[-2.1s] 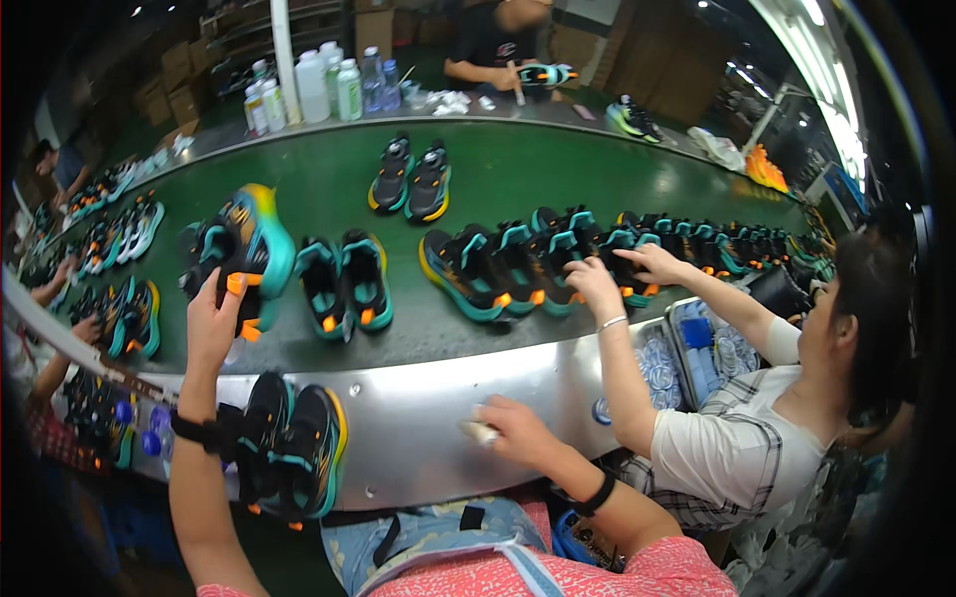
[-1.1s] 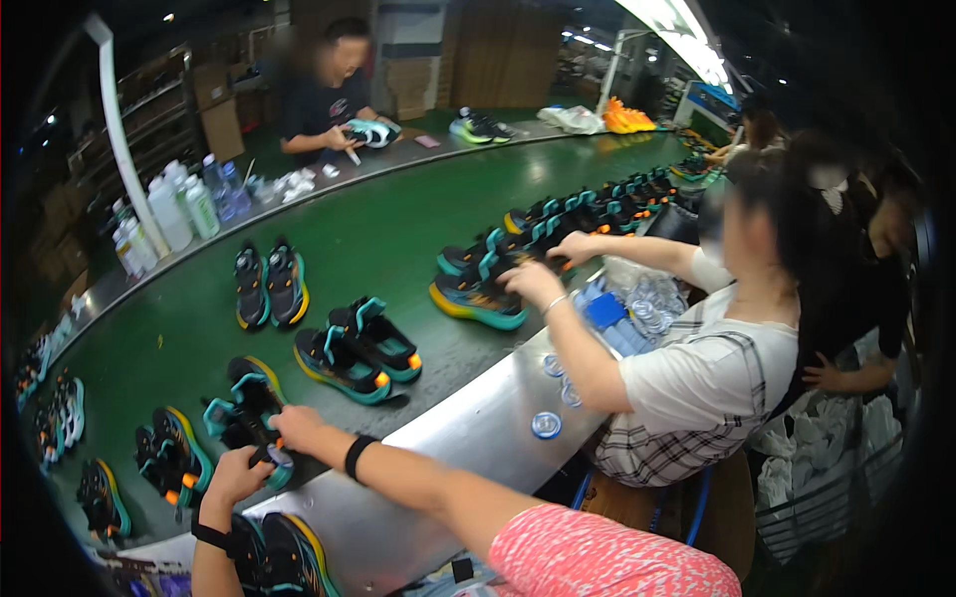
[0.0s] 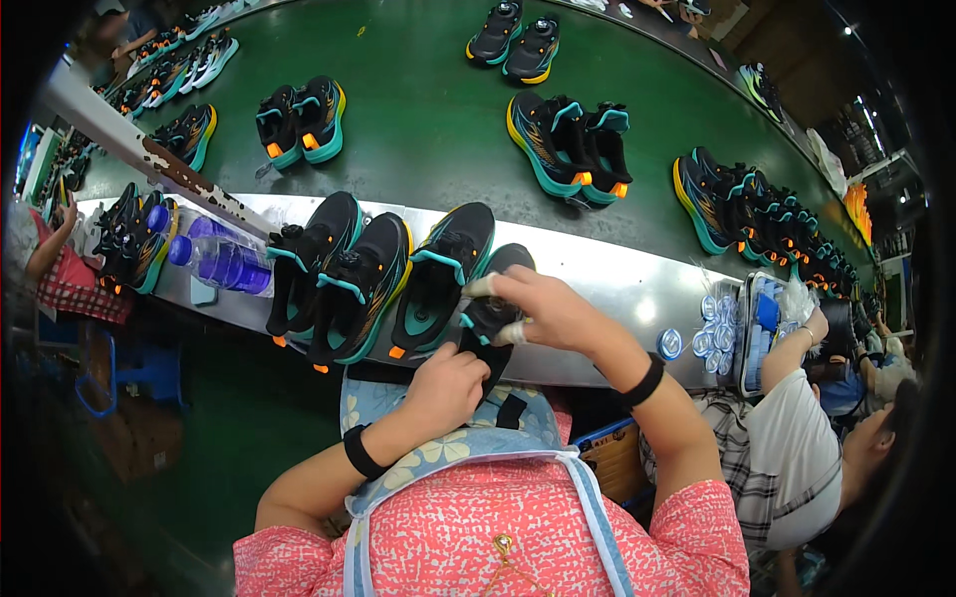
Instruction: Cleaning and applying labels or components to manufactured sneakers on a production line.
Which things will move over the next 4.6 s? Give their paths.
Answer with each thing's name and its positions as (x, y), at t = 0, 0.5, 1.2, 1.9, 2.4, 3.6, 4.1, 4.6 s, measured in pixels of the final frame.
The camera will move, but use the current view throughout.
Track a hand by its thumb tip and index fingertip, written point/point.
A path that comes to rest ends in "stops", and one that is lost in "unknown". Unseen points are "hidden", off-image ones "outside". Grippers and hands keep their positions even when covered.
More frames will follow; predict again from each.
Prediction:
black and teal sneaker: (494, 310) (508, 324) (536, 326) (532, 311) (515, 318) (515, 310) (513, 311) (511, 325)
left hand: (476, 380)/(483, 372) (491, 360)/(477, 381) (488, 367)/(482, 383) (502, 367)/(498, 384) (494, 370)/(492, 388) (517, 381)/(492, 297) (517, 373)/(491, 293) (415, 295)/(406, 252)
right hand: (507, 340)/(479, 291) (510, 359)/(500, 321) (501, 366)/(507, 341) (511, 350)/(528, 332) (509, 357)/(520, 328) (487, 355)/(498, 305) (516, 358)/(512, 326) (541, 366)/(534, 304)

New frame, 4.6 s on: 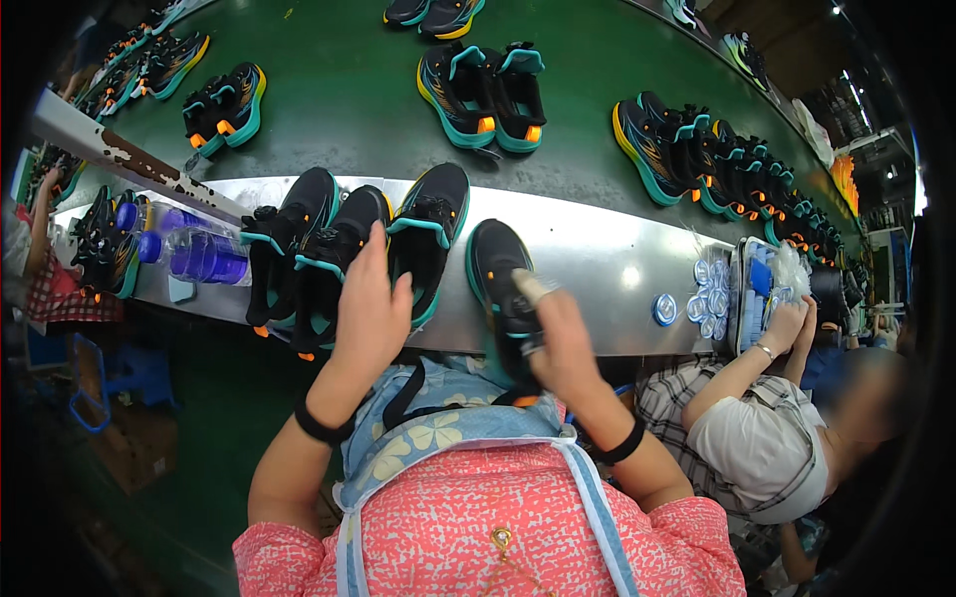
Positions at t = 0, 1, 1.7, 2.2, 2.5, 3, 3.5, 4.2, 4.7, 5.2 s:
black and teal sneaker: (426, 239) (454, 302) (457, 306) (459, 306) (459, 304) (459, 302) (458, 304) (465, 302) (387, 146) (279, 62)
black and teal sneaker: (505, 298) (576, 290) (576, 290) (576, 290) (576, 290) (576, 290) (576, 290) (576, 290) (439, 117) (329, 50)
black and teal sneaker: (457, 94) (457, 94) (457, 94) (457, 94) (457, 94) (457, 94) (457, 94) (457, 94) (457, 94) (417, 116)
black and teal sneaker: (517, 97) (517, 97) (517, 97) (517, 97) (517, 97) (517, 97) (517, 97) (517, 97) (517, 97) (474, 102)
left hand: (398, 271)/(386, 225) (442, 343)/(445, 358) (447, 356)/(457, 370) (455, 358)/(465, 374) (458, 360)/(471, 372) (457, 360)/(471, 374) (457, 361)/(473, 375) (492, 408)/(496, 360) (340, 124)/(361, 123) (314, 69)/(306, 72)
right hand: (535, 339)/(526, 274) (485, 341)/(451, 309) (463, 350)/(470, 318) (476, 338)/(475, 314) (471, 346)/(473, 313) (472, 350)/(469, 316) (471, 350)/(471, 315) (620, 301)/(634, 272) (565, 148)/(564, 124) (447, 155)/(455, 133)

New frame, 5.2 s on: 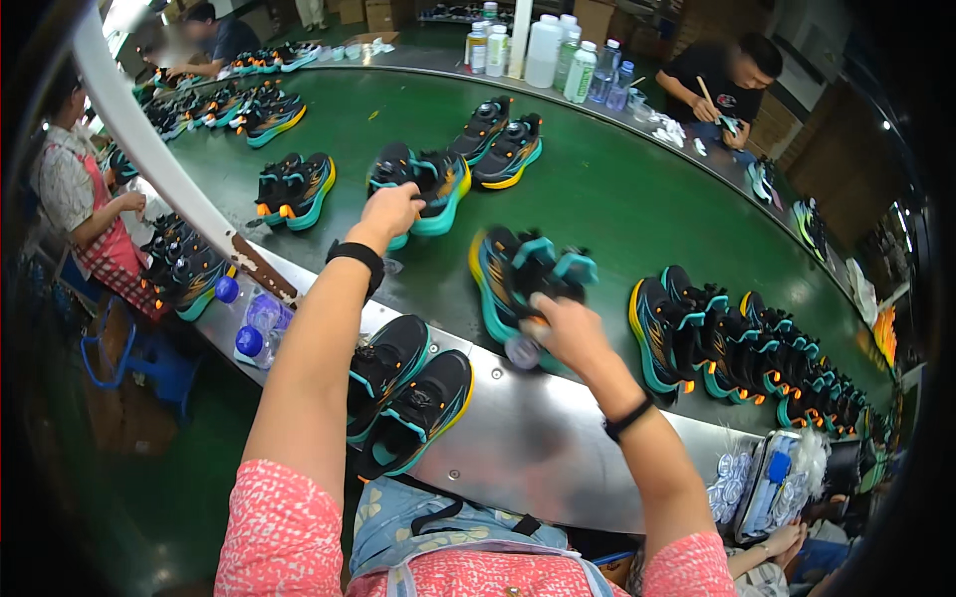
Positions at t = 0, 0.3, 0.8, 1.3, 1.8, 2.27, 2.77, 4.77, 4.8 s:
black and teal sneaker: (390, 179) (391, 206) (381, 228) stops
black and teal sneaker: (439, 191) (435, 215) (427, 238) stops
black and teal sneaker: (505, 287) (526, 406) (509, 408) stops
black and teal sneaker: (557, 291) (579, 429) (524, 481) (559, 480) (567, 475) (576, 467) (567, 468) (571, 464) (573, 463)
left hand: (422, 204)/(413, 202) (436, 231)/(422, 233) (487, 515)/(482, 516) (540, 480)/(530, 487) (541, 501)/(530, 509) (523, 492)/(512, 502) (523, 495)/(516, 501) (544, 482)/(544, 502) (545, 479)/(546, 499)
right hand: (522, 329)/(534, 309) (513, 493)/(531, 454) (543, 506)/(536, 455) (566, 496)/(549, 461) (547, 495)/(550, 469) (536, 486)/(548, 469) (541, 491)/(545, 469) (568, 492)/(580, 455) (564, 489)/(574, 458)

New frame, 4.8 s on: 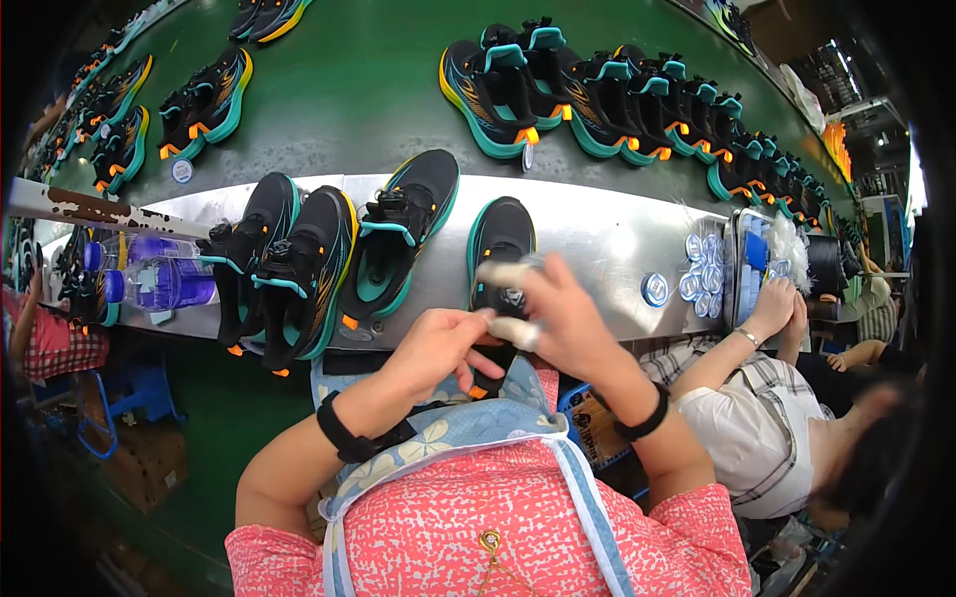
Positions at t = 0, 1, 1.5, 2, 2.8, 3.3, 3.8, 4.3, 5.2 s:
black and teal sneaker: (400, 231) (400, 231) (400, 231) (442, 289) (432, 286) (442, 282) (434, 287) (413, 284) (414, 288)
black and teal sneaker: (500, 276) (521, 279) (521, 296) (557, 248) stops
left hand: (482, 309)/(497, 334) (505, 304)/(518, 329) (419, 305)/(425, 290) (409, 367)/(414, 356) (414, 347)/(422, 354) (407, 339)/(403, 346) (408, 336)/(403, 341) (413, 347)/(413, 354) (416, 349)/(412, 355)
right hand: (506, 316)/(504, 272) (548, 324)/(538, 276) (538, 346)/(574, 275) (506, 323)/(479, 257) (427, 331)/(417, 294) (435, 329)/(437, 302) (424, 327)/(425, 302) (415, 338)/(421, 309) (418, 322)/(425, 291)

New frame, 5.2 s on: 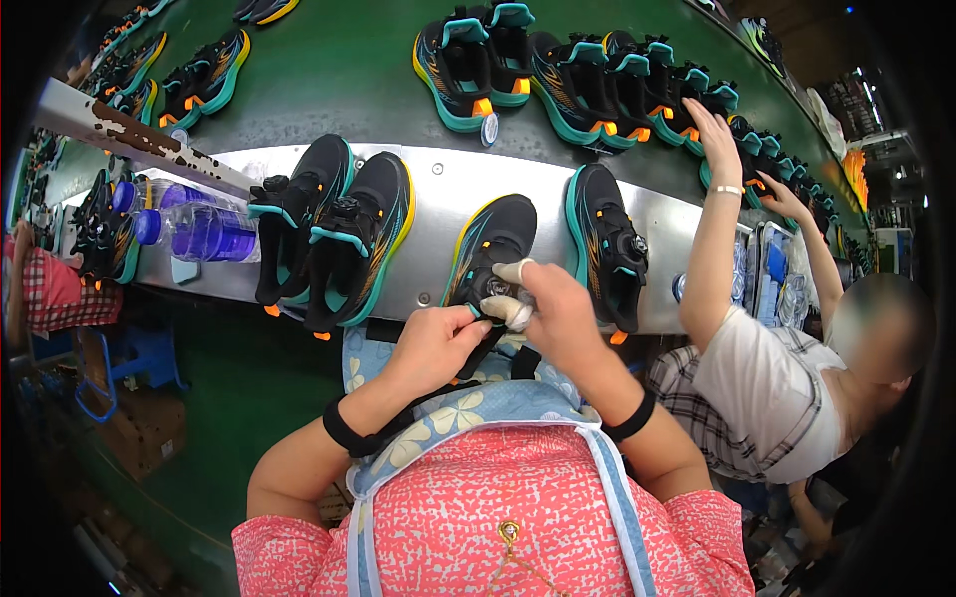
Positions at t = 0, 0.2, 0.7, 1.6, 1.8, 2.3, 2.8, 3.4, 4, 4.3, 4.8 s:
black and teal sneaker: (490, 266) (491, 278) (495, 273) (505, 272) (498, 257) outside (245, 81) stops
black and teal sneaker: (606, 245) (606, 245) (606, 245) (611, 248) (563, 246) outside (298, 54) stops
black and teal sneaker: (453, 73) (453, 73) (453, 73) (453, 73) (453, 73) (453, 73) (424, 17) (506, 174) (471, 218) (471, 218) (471, 205)
black and teal sneaker: (506, 54) (506, 54) (506, 54) (506, 54) (506, 54) (506, 54) (500, 41) (580, 213) (542, 283) (559, 282) (536, 292)
left hand: (485, 327)/(476, 334) (483, 345)/(470, 302) (502, 325)/(472, 240) (531, 375)/(543, 317) (552, 356)/(559, 316) (334, 30)/(329, 22) (433, 102)/(426, 75) (467, 272)/(486, 259) (497, 288)/(497, 275) (533, 299)/(523, 320) (458, 266)/(457, 235)
right hand: (496, 299)/(507, 270) (519, 275)/(530, 241) (505, 318)/(486, 262) (623, 287)/(644, 237) (579, 316)/(592, 262) (491, 120)/(493, 79) (519, 100)/(525, 85) (548, 313)/(560, 279) (549, 310)/(533, 266) (570, 324)/(549, 273) (562, 244)/(545, 185)

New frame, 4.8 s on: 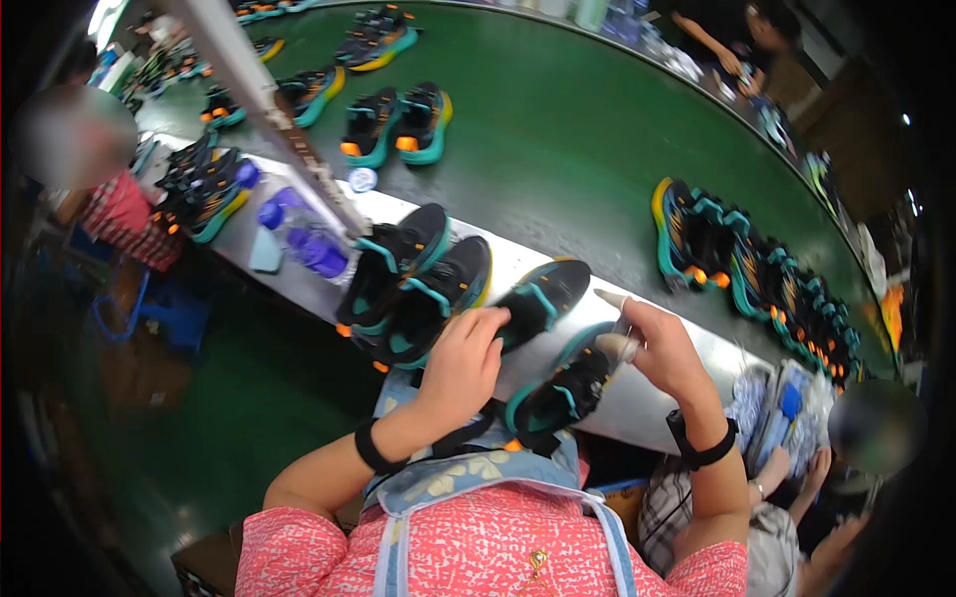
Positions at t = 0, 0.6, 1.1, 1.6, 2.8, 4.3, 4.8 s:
black and teal sneaker: (535, 303) (551, 331) (545, 330) (537, 341) (542, 338) stops
black and teal sneaker: (568, 388) (565, 400) (567, 393) (565, 391) (569, 388) (589, 384) (590, 384)
left hand: (510, 350)/(517, 324) (525, 329)/(526, 334) (566, 374)/(571, 352) (549, 372)/(566, 346) (540, 358)/(564, 335) (561, 399)/(564, 421) (562, 398)/(560, 424)
right hand: (600, 354)/(599, 302) (567, 360)/(555, 328) (592, 422)/(591, 389) (567, 408)/(588, 390) (567, 409)/(583, 380) (570, 401)/(593, 359) (582, 420)/(587, 383)

